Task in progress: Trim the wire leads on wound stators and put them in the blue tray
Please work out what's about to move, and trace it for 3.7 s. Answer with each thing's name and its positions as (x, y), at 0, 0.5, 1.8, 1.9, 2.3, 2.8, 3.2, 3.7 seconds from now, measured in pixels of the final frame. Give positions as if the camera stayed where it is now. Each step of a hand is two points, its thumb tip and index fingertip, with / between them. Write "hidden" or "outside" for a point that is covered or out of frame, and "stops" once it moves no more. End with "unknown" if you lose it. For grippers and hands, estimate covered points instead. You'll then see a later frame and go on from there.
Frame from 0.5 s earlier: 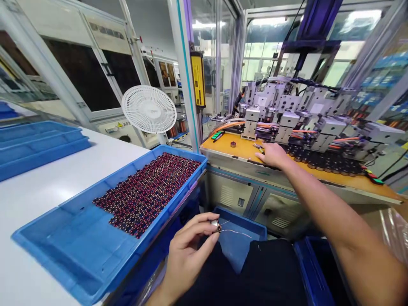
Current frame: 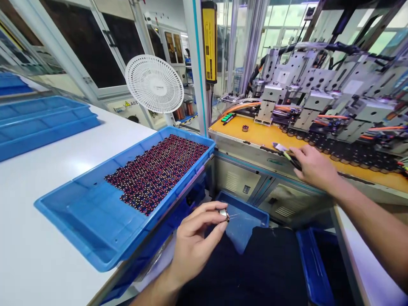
wound stator with copper leads: (224, 215) (232, 218) (231, 222) (231, 224) (234, 228) stops
green and black wire cutters: (288, 156) (259, 249) (259, 245) (261, 246) (260, 253) stops
left hand: (225, 223)/(228, 221) (232, 226)/(238, 225) (230, 232)/(234, 229) (230, 235)/(228, 227) (229, 238)/(225, 224) (228, 240)/(229, 225) stops
right hand: (292, 169)/(288, 153) (268, 286)/(252, 243) (262, 279)/(252, 239) (267, 287)/(256, 240) (277, 296)/(263, 245) (272, 297)/(258, 245) (271, 297)/(254, 244) (268, 288)/(250, 243)

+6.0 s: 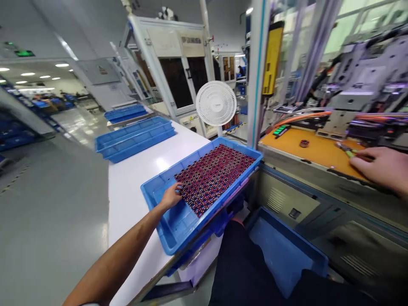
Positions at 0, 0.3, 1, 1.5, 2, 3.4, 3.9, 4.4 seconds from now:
wound stator with red wire: (304, 144) (304, 144) (317, 157) (327, 256) (319, 276) (328, 304) (317, 298) (306, 292)
left hand: (187, 190)/(185, 187) (227, 161)/(224, 147) (313, 162)/(319, 141) (318, 258)/(339, 248) (309, 282)/(310, 245) outside/(316, 262) unknown
right hand: (348, 161)/(353, 159) (346, 159)/(350, 157) (349, 150)/(354, 146) (333, 264)/(314, 253) (335, 297)/outside outside unknown

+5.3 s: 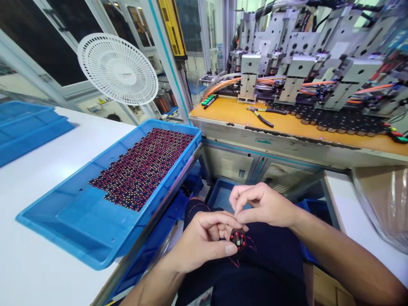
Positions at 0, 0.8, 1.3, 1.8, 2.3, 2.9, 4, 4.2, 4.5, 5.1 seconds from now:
wound stator with red wire: (238, 238) (236, 234) (233, 235) (231, 237) (234, 238) (232, 239) (235, 228) (237, 230) (236, 226) (238, 231)
left hand: (239, 254)/(242, 231) (238, 248)/(240, 228) (236, 255)/(239, 227) (236, 262)/(238, 230) (237, 262)/(239, 230) (234, 262)/(239, 234) (237, 250)/(237, 217) (238, 246)/(240, 224) (236, 237)/(238, 220) (232, 272)/(222, 245)
right hand: (231, 223)/(234, 221) (239, 231)/(244, 233) (243, 231)/(247, 244) (241, 236)/(248, 250) (247, 232)/(253, 245) (253, 239)/(253, 236) (249, 229)/(244, 234) (251, 229)/(246, 235) (251, 229)/(245, 235) (255, 226)/(250, 232)

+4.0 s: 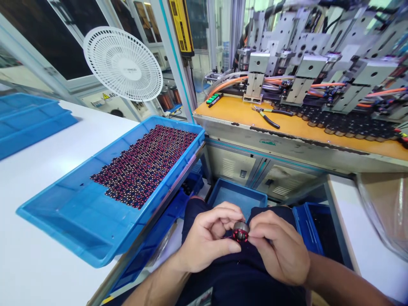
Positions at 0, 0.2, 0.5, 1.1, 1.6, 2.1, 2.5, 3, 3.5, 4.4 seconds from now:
wound stator with red wire: (240, 232) (242, 234) (241, 230) (244, 236) (248, 234) (243, 235) (249, 236) (246, 227) (247, 216) (247, 218)
left hand: (243, 255)/(243, 221) (243, 250)/(245, 228) (241, 241)/(244, 223) (239, 280)/(227, 249) (247, 240)/(249, 230) (234, 272)/(222, 245) (243, 236)/(251, 238) (231, 246)/(228, 219) (250, 234)/(244, 217) (254, 241)/(237, 222)
right hand: (255, 234)/(250, 238) (258, 234)/(252, 240) (257, 234)/(251, 240) (262, 231)/(257, 237) (264, 237)/(258, 241) (260, 229)/(256, 232) (263, 235)/(259, 244) (265, 221)/(261, 226) (266, 216)/(262, 221) (265, 214)/(263, 221)

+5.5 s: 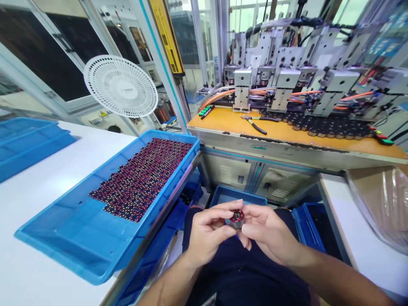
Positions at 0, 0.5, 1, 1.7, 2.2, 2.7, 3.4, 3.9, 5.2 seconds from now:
green and black wire cutters: (255, 123) (255, 123) (255, 123) (255, 123) (255, 123) (257, 124) (264, 140) (252, 243) (251, 233)
wound stator with red wire: (237, 218) (243, 219) (240, 220) (232, 214) (237, 222) (223, 214) (211, 212) (221, 210) (224, 214)
left hand: (235, 228)/(231, 216) (246, 236)/(242, 207) (244, 233)/(246, 214) (235, 224)/(237, 212) (238, 231)/(246, 222) (224, 223)/(228, 218) (212, 221)/(213, 215) (222, 219)/(224, 213) (224, 223)/(226, 216)
right hand: (241, 229)/(233, 226) (248, 223)/(247, 218) (250, 231)/(246, 232) (276, 210)/(280, 222) (252, 229)/(249, 225) (247, 134)/(249, 131) (266, 152)/(262, 140) (257, 271)/(244, 231) (253, 252)/(239, 226)

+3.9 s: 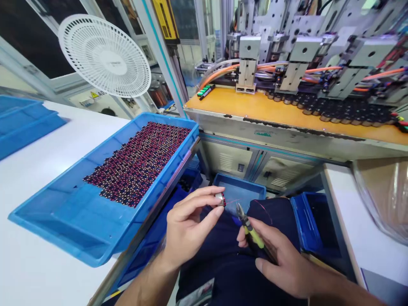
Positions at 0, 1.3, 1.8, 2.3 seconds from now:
green and black wire cutters: (252, 232) (251, 222) (257, 229) (251, 228)
left hand: (221, 209)/(224, 203) (223, 213)/(226, 206) (221, 216)/(210, 201) (220, 218)/(212, 202)
right hand: (256, 260)/(245, 221) (253, 241)/(240, 216) (269, 256)/(254, 218) (262, 256)/(245, 217)

